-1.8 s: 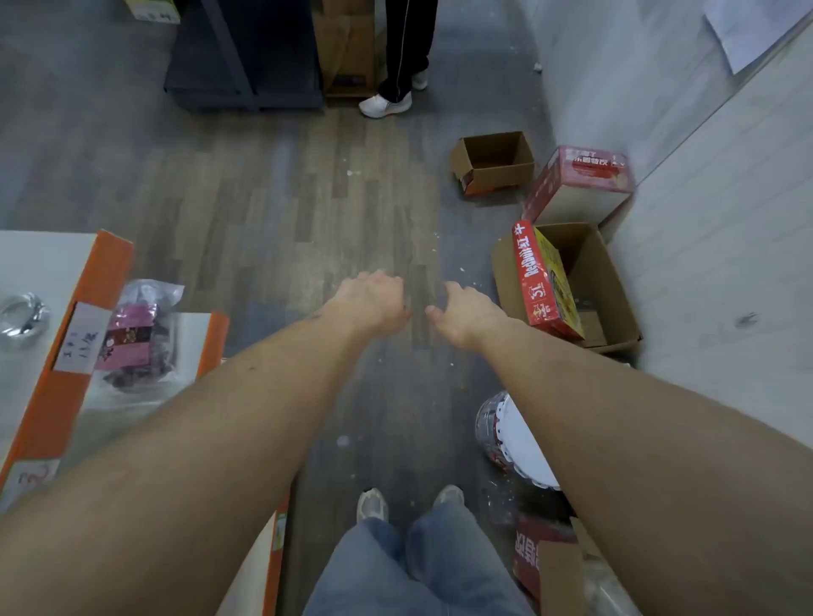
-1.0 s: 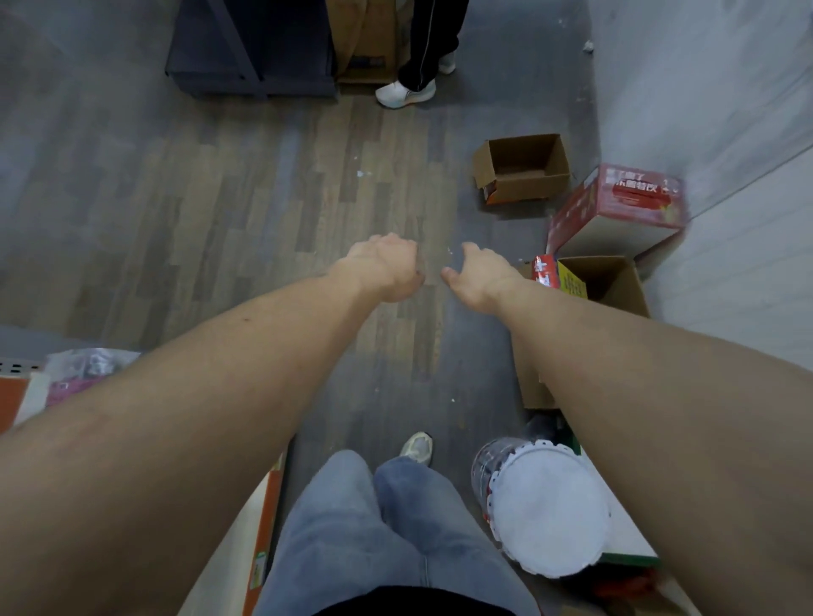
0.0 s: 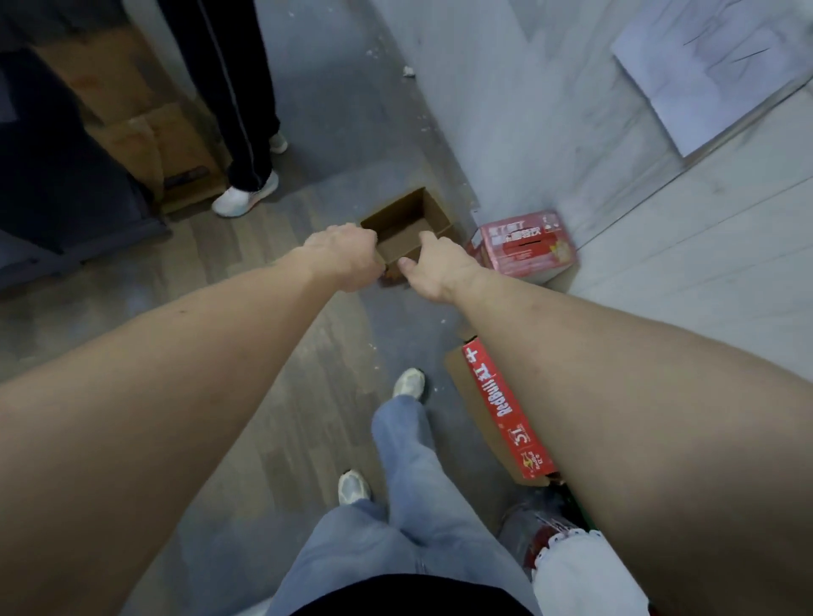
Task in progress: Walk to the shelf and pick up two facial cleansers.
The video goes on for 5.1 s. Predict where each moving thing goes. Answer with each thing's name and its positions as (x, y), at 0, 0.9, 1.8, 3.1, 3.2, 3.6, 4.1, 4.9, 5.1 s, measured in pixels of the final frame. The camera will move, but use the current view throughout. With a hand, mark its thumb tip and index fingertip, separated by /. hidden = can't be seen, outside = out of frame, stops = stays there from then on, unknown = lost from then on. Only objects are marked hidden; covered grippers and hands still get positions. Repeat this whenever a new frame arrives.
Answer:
left hand: (383, 261)/(369, 244) (414, 47)/(412, 46) outside outside outside outside outside outside outside
right hand: (402, 256)/(423, 238) (430, 58)/(452, 66) outside outside outside outside outside outside outside

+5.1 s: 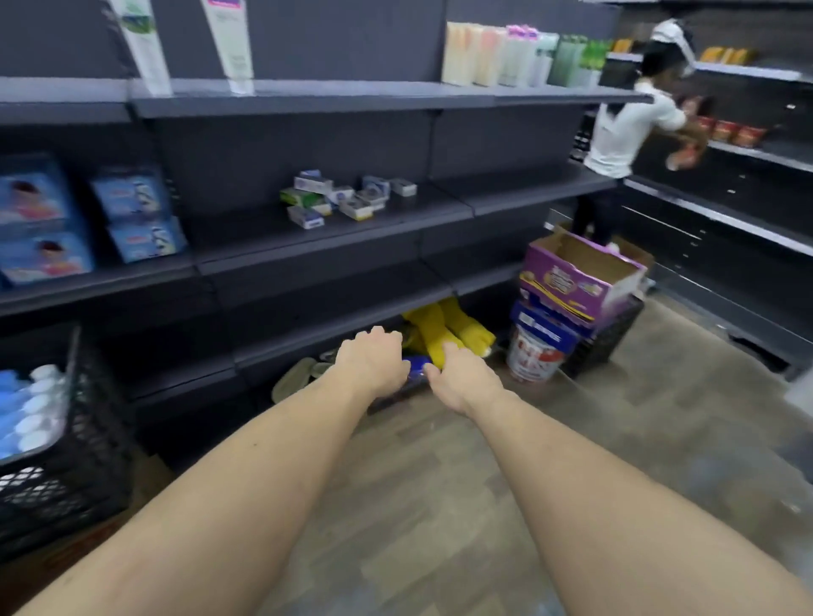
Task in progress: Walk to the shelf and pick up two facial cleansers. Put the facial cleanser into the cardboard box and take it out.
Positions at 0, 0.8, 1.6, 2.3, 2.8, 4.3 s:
white cleanser tube with cow picture: (142, 43) (142, 43) (142, 43) (142, 43) (152, 39) (462, 236)
white Facial cleanser tube with pink and blue label: (231, 41) (231, 41) (231, 41) (231, 41) (238, 37) (510, 243)
left hand: (406, 358)/(393, 343) (248, 207)/(238, 204) (203, 113)/(183, 96) (181, 74)/(127, 31) (169, 72)/(146, 59) (456, 258)/(445, 247)
right hand: (426, 363)/(444, 357) (300, 221)/(307, 204) (240, 118)/(252, 100) (229, 67)/(261, 34) (235, 70)/(254, 48) (493, 257)/(515, 257)

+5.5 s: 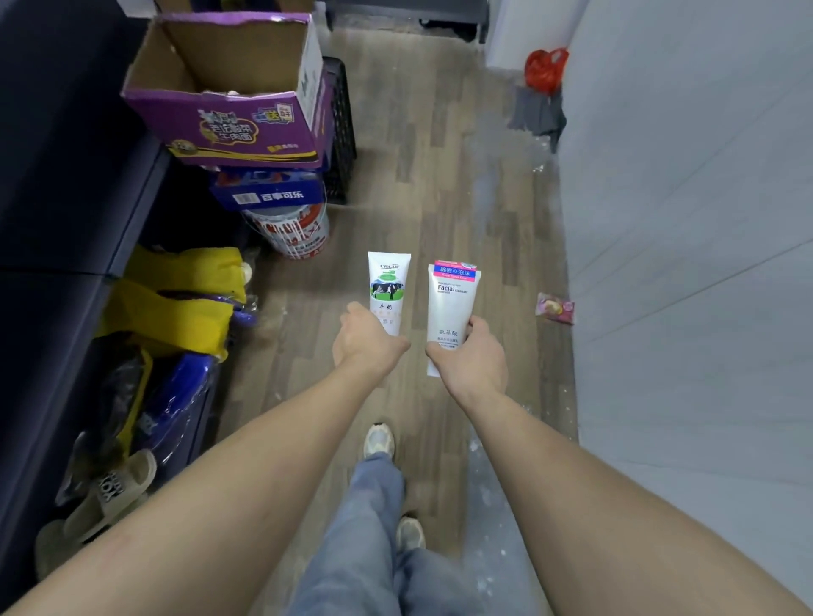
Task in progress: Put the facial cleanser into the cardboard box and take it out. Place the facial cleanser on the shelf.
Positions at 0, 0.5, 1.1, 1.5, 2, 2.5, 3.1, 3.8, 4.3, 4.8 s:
white cleanser tube with cow picture: (387, 295) (394, 199) (400, 94) (366, 36) outside (220, 35) outside outside outside outside
white Facial cleanser tube with pink and blue label: (450, 316) (452, 213) (459, 106) (423, 53) outside outside outside outside outside outside
left hand: (405, 340)/(366, 320) (403, 237)/(375, 225) (403, 128)/(381, 121) (371, 71)/(353, 65) (272, 15)/(254, 28) (254, 41)/(239, 62) (222, 11)/(206, 27) outside outside outside
right hand: (430, 345)/(456, 327) (434, 240)/(456, 230) (446, 130)/(461, 127) (416, 79)/(429, 75) (287, 5)/outside (254, 22)/(248, 16) outside outside outside outside

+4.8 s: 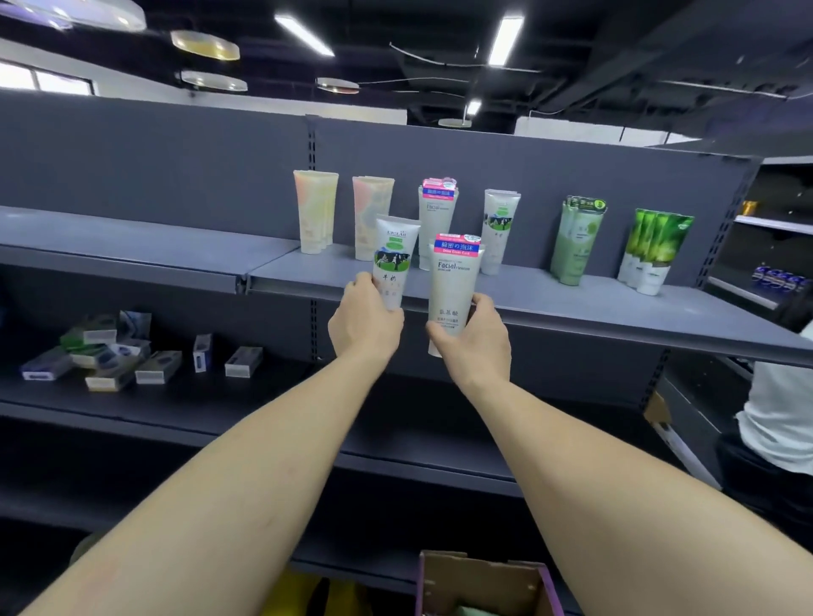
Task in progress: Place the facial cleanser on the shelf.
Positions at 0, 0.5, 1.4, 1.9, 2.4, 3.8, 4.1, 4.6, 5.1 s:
white cleanser tube with cow picture: (394, 263) (368, 211) (391, 214) (392, 215) (401, 221) (503, 232) stops
white Facial cleanser tube with pink and blue label: (452, 292) (428, 222) (432, 225) (434, 227) stops
left hand: (394, 305)/(374, 284) (364, 247)/(350, 229) (395, 246)/(375, 227) (395, 248)/(375, 230) (397, 256)/(379, 235) (510, 262)/(487, 249) (510, 260)/(485, 250) (513, 267)/(476, 251) (484, 278)/(476, 271)
right hand: (431, 321)/(462, 299) (404, 248)/(436, 237) (419, 252)/(444, 247) (418, 255)/(446, 249) (429, 256)/(454, 258) (521, 257)/(528, 256) (521, 257)/(525, 253) (523, 264)/(530, 250) (550, 283)/(545, 275)

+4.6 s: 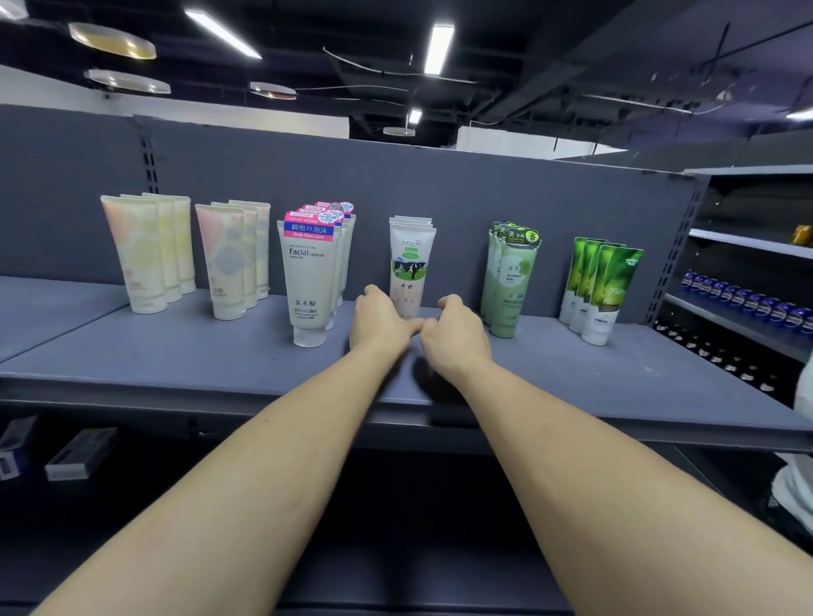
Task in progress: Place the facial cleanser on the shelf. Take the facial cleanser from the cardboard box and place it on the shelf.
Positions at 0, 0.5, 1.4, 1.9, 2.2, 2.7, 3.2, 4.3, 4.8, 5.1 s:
left hand: (425, 323)/(379, 300) (371, 357)/(362, 345) outside outside outside outside outside outside outside outside
right hand: (436, 322)/(446, 300) (464, 363)/(461, 346) outside outside outside outside outside outside outside outside

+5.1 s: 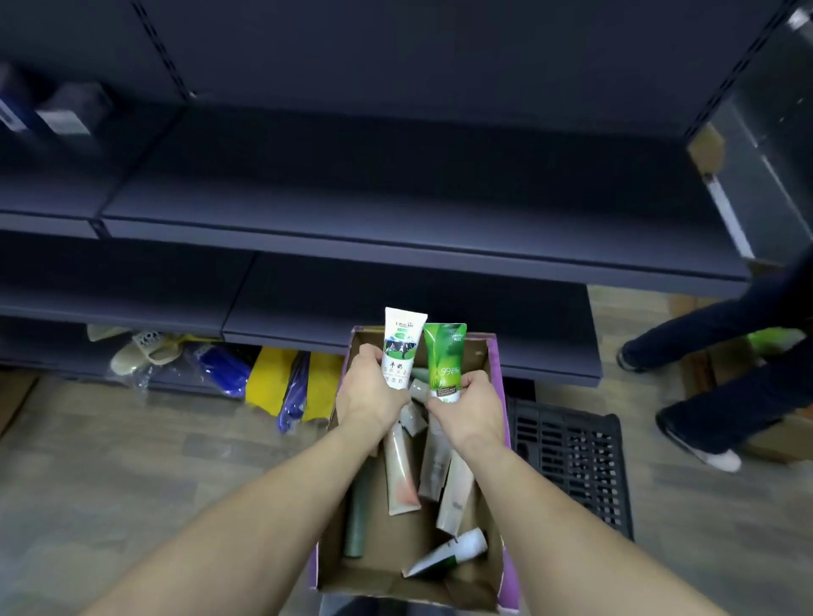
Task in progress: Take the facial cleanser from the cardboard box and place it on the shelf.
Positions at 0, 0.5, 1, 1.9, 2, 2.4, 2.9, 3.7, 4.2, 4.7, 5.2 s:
white cleanser tube with cow picture: (401, 348) (396, 200) outside outside outside outside outside outside outside outside outside
bright green and white cleanser tube: (445, 366) (449, 234) outside outside hidden outside outside outside outside stops
left hand: (408, 390)/(388, 364) (405, 263)/(374, 220) (387, 1)/outside outside outside outside outside outside outside outside outside
right hand: (427, 397)/(452, 386) (422, 271)/(464, 255) (440, 4)/outside outside outside outside outside outside outside outside outside

